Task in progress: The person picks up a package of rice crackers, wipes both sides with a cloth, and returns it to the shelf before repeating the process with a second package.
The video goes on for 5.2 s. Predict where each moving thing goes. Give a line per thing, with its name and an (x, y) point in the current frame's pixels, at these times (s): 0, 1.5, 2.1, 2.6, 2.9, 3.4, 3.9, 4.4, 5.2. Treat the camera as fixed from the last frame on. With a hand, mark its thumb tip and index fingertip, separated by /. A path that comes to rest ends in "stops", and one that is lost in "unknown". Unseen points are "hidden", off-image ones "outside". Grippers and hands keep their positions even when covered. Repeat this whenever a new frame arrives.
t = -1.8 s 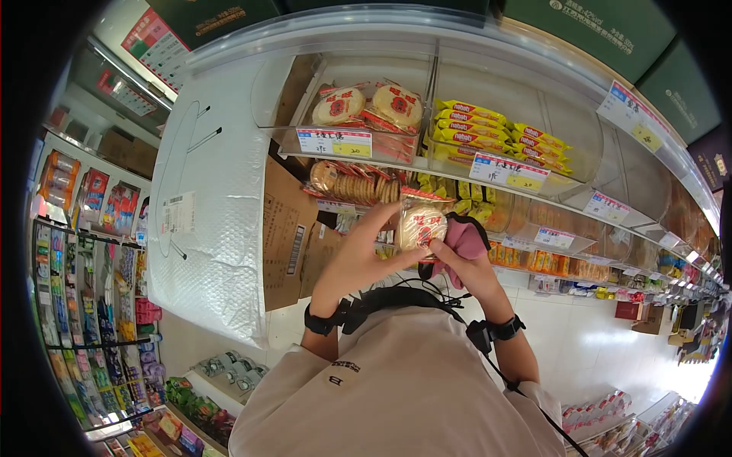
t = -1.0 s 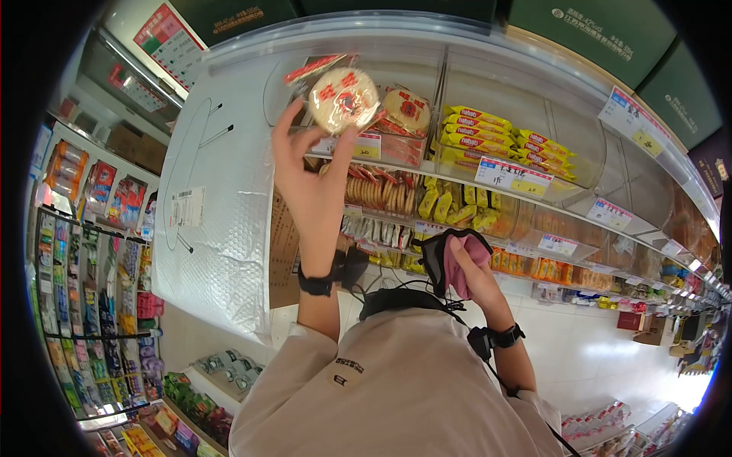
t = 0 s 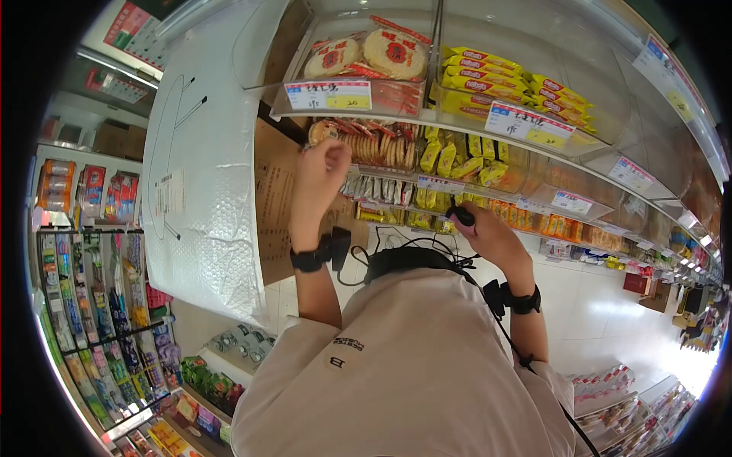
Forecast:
pink cloth with black trim: (462, 217) (441, 199) (414, 192) (452, 176) (481, 181) (474, 170) (437, 167) (430, 169) (489, 169)
round rice cracker packet with red print: (323, 135) (350, 156) (411, 154) (427, 175) (428, 172) (445, 176) hidden hidden (452, 185)
left hand: (350, 153)/(348, 151) (333, 151)/(343, 141) (388, 135)/(421, 141) (421, 154)/(427, 148) (418, 156)/(427, 148) (434, 158)/(450, 156) (406, 138)/(441, 138) (403, 135)/(431, 138) (433, 188)/(435, 165)
right hand: (457, 219)/(463, 210) (437, 202)/(437, 189) (410, 205)/(404, 166) (438, 174)/(449, 145) (486, 160)/(480, 160) (458, 168)/(463, 145) (428, 186)/(429, 153) (429, 195)/(431, 156) (469, 172)/(469, 157)

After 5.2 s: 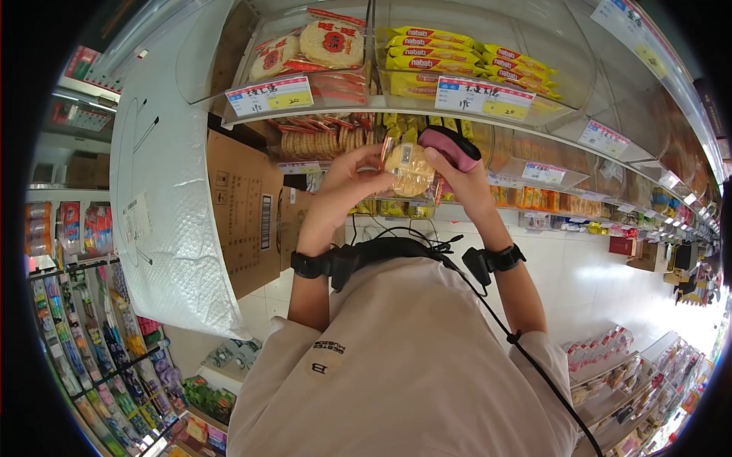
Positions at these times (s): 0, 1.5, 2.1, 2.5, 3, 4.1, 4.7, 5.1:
pink cloth with black trim: (450, 149) (460, 151) (468, 162) (467, 164) (459, 160) (408, 161) (396, 154) (414, 154)
round rice cracker packet with red print: (409, 170) (415, 168) (422, 178) (422, 180) (408, 161) hidden hidden (393, 172)
left hand: (391, 176)/(392, 151) (408, 156)/(413, 151) (393, 156)/(418, 157) (394, 157)/(420, 160) (398, 154)/(404, 148) (379, 145)/(404, 137) (357, 137)/(397, 131) (376, 139)/(400, 132)
right hand: (427, 154)/(427, 138) (438, 145)/(436, 130) (449, 150)/(443, 140) (449, 151)/(441, 142) (465, 149)/(454, 140) (397, 197)/(397, 154) (391, 190)/(388, 149) (403, 169)/(408, 127)

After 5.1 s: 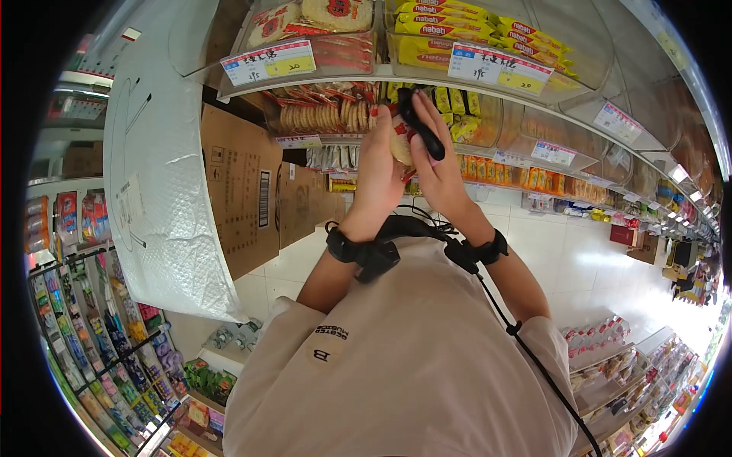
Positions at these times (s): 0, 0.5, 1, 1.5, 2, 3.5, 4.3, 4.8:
pink cloth with black trim: (422, 126) (430, 127) (457, 127) (408, 138) (424, 127) (438, 158) (442, 161) (428, 148)
round rice cracker packet with red print: (399, 144) (395, 135) (414, 121) (407, 131) (400, 141) (390, 142) (399, 139) (401, 129)
left hand: (382, 109)/(407, 103) (369, 107)/(396, 107) (386, 112)/(380, 102) (372, 99)/(415, 99) (391, 112)/(406, 124) (345, 112)/(374, 113) (360, 111)/(380, 109) (415, 126)/(405, 119)
right hand: (410, 141)/(416, 98) (421, 132)/(417, 103) (419, 135)/(427, 106) (397, 165)/(393, 121) (418, 131)/(413, 106) (400, 179)/(396, 139) (415, 171)/(410, 132) (413, 162)/(425, 120)

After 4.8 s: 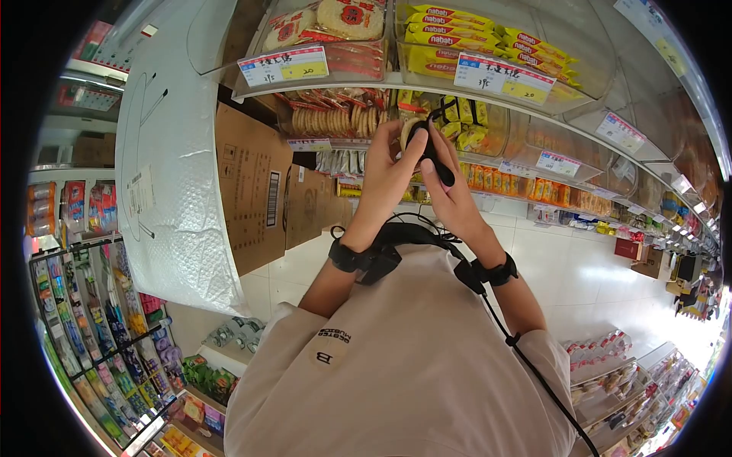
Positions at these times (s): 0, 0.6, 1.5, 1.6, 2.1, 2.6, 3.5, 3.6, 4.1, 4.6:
pink cloth with black trim: (435, 154) (447, 171) (447, 181) (447, 182) (451, 178) (445, 176) (445, 155) (437, 163) (445, 165) (446, 170)
round rice cracker packet with red print: (409, 135) (400, 157) (275, 32) stops
round rice cracker packet with red print: hidden hidden hidden hidden hidden hidden (386, 145) (395, 151) (405, 155) (404, 162)
left hand: (422, 133)/(414, 126) (407, 181)/(398, 144) (252, 30)/(241, 25) (255, 30)/(249, 32) (217, 89)/(230, 111) (347, 93)/(328, 75) (371, 124)/(380, 130) (381, 127)/(392, 134) (385, 120)/(399, 122) (400, 126)/(407, 120)
right hand: (420, 168)/(433, 127) (442, 152)/(428, 154) (451, 161)/(439, 157) (450, 162)/(438, 158) (460, 157)/(444, 152) (450, 164)/(446, 151) (445, 149)/(439, 135) (426, 150)/(414, 135) (422, 160)/(423, 132) (422, 170)/(424, 139)

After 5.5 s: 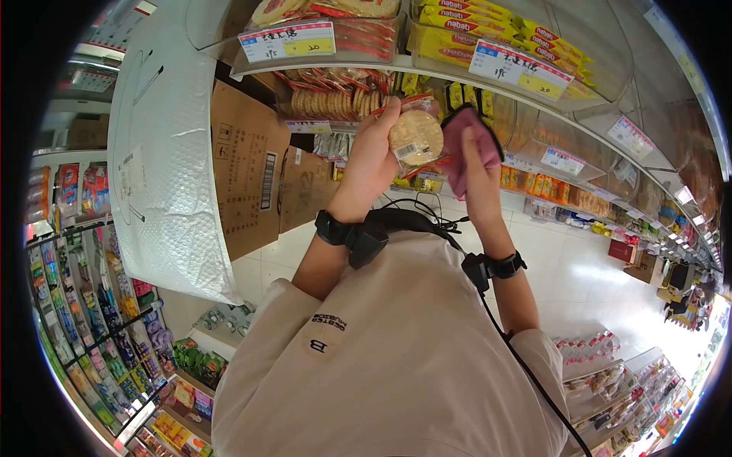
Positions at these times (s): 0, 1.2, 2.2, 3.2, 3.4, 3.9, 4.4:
pink cloth with black trim: (471, 146) (399, 131) (404, 129) (441, 136) (445, 145) (423, 127) (430, 135)
round rice cracker packet with red print: (415, 138) hidden hidden (402, 130) (407, 133) hidden hidden
left hand: (394, 97)/(424, 101) (352, 89)/(409, 100) (359, 84)/(410, 93) (387, 89)/(411, 106) (392, 94)/(386, 87) (393, 90)/(427, 98) (399, 99)/(437, 112)
right hand: (460, 135)/(460, 118) (393, 171)/(392, 121) (397, 161)/(394, 118) (436, 126)/(418, 120) (417, 145)/(420, 117) (408, 144)/(422, 96) (420, 141)/(420, 105)

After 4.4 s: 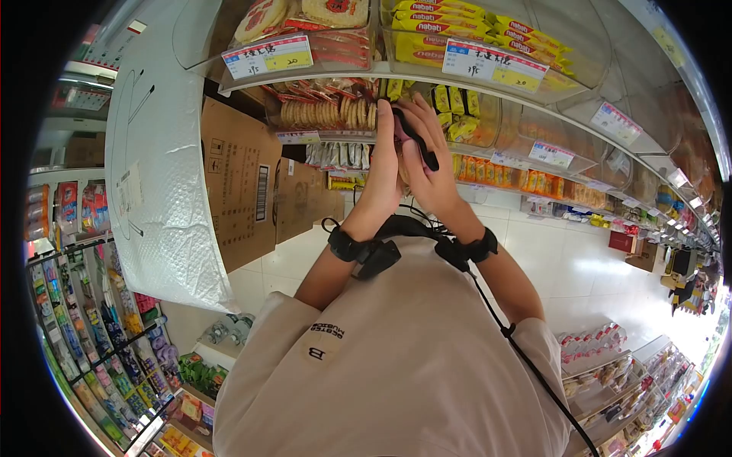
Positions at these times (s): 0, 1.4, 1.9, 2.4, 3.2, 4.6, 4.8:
pink cloth with black trim: (412, 137) (443, 143) (442, 144) (418, 159) (405, 137) (384, 149) (422, 138)
round rice cracker packet with red print: hidden (401, 132) (396, 125) (386, 124) (383, 133) (366, 123) (388, 134)
left hand: (378, 105)/(417, 115) (401, 113)/(407, 109) (394, 105)/(402, 106) (395, 107)/(392, 103) (359, 99)/(390, 97) (343, 100)/(383, 99) (368, 102)/(391, 97)
right hand: (402, 144)/(400, 109) (418, 145)/(418, 135) (414, 150)/(420, 126) (402, 170)/(410, 144) (401, 159)/(396, 117) (384, 177)/(367, 141) (410, 138)/(403, 118)

